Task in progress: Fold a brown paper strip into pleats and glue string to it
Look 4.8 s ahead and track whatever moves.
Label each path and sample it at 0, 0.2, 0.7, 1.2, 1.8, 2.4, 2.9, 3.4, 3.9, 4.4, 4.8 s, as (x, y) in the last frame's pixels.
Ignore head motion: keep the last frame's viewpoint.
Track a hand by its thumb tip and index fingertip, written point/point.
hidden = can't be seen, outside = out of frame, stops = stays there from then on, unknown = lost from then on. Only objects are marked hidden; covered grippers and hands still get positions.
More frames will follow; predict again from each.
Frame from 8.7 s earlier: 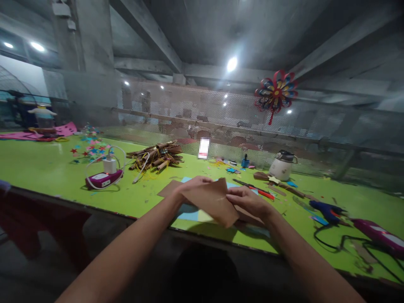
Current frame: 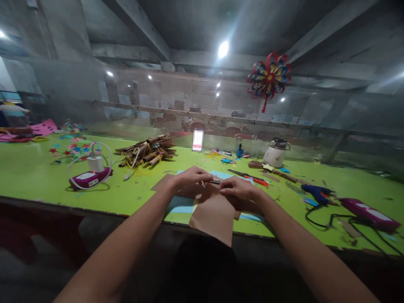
brown paper strip: (214, 215) (211, 215) (213, 215) (213, 213) (216, 208) (215, 211) (208, 211) (213, 210) (213, 208) (213, 204) (215, 200)
left hand: (214, 183)/(213, 186) (215, 193)/(215, 194) (212, 194)/(211, 194) (209, 193)/(212, 193) (212, 193)/(208, 192) (202, 192)/(205, 193) (201, 193)/(203, 193) (204, 191)/(204, 193) (200, 191)/(203, 191) (196, 191)/(202, 192) (195, 191)/(202, 193)

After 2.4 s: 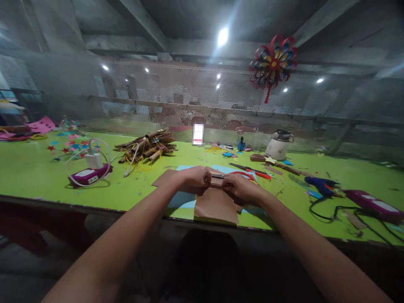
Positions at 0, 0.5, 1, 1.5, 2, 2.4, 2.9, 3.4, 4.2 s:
brown paper strip: (216, 205) (210, 205) (215, 203) (214, 202) (215, 197) (216, 194) (215, 203) (212, 207) (214, 203)
left hand: (203, 186)/(206, 187) (202, 187)/(204, 187) (204, 186)/(205, 187) (200, 185)/(204, 185) (197, 185)/(203, 187) (195, 186)/(203, 187) (197, 185)/(203, 187) (206, 184)/(205, 187) (213, 180)/(215, 178)

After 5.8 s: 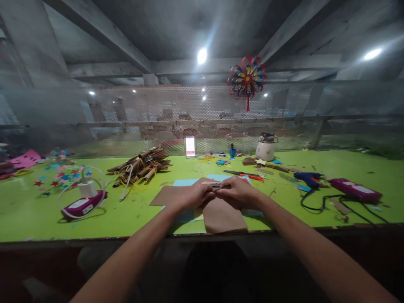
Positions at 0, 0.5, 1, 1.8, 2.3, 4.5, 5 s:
brown paper strip: (223, 215) (223, 214) (222, 210) (223, 223) (214, 218) (218, 212) (220, 217)
right hand: (219, 193)/(219, 195) (217, 190)/(218, 196) (223, 188)/(228, 192) (225, 197)/(219, 194) (217, 198)/(217, 201) (232, 202)/(224, 201) (230, 196)/(220, 193)

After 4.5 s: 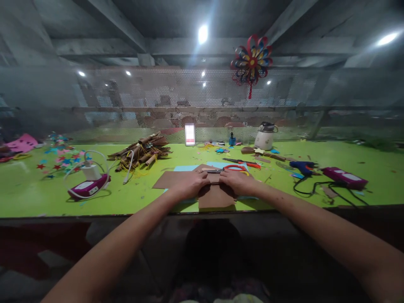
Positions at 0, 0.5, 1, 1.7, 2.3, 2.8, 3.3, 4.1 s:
right hand: (229, 186)/(222, 185) (228, 181)/(219, 178) (224, 183)/(218, 181) (218, 181)/(220, 186) (222, 180)/(224, 184) (227, 169)/(218, 164) (221, 176)/(219, 176) (216, 183)/(216, 185)

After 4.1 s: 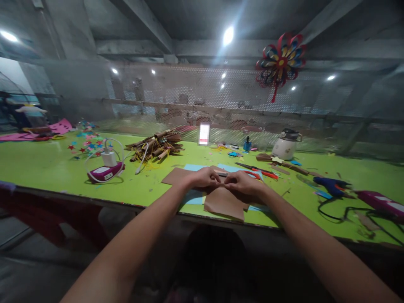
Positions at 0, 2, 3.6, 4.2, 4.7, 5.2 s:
brown paper strip: (224, 203) (225, 198) (226, 198) (224, 200) (231, 198) (221, 185)
left hand: (220, 185)/(220, 187) (213, 186)/(214, 188) (230, 180)/(227, 184) (225, 181)/(219, 184) (224, 177)/(222, 180) unknown
right hand: (226, 186)/(226, 188) (242, 191)/(236, 191) (233, 180)/(237, 186) (230, 181)/(232, 187) (236, 184)/(225, 169) (233, 181)/(230, 178)

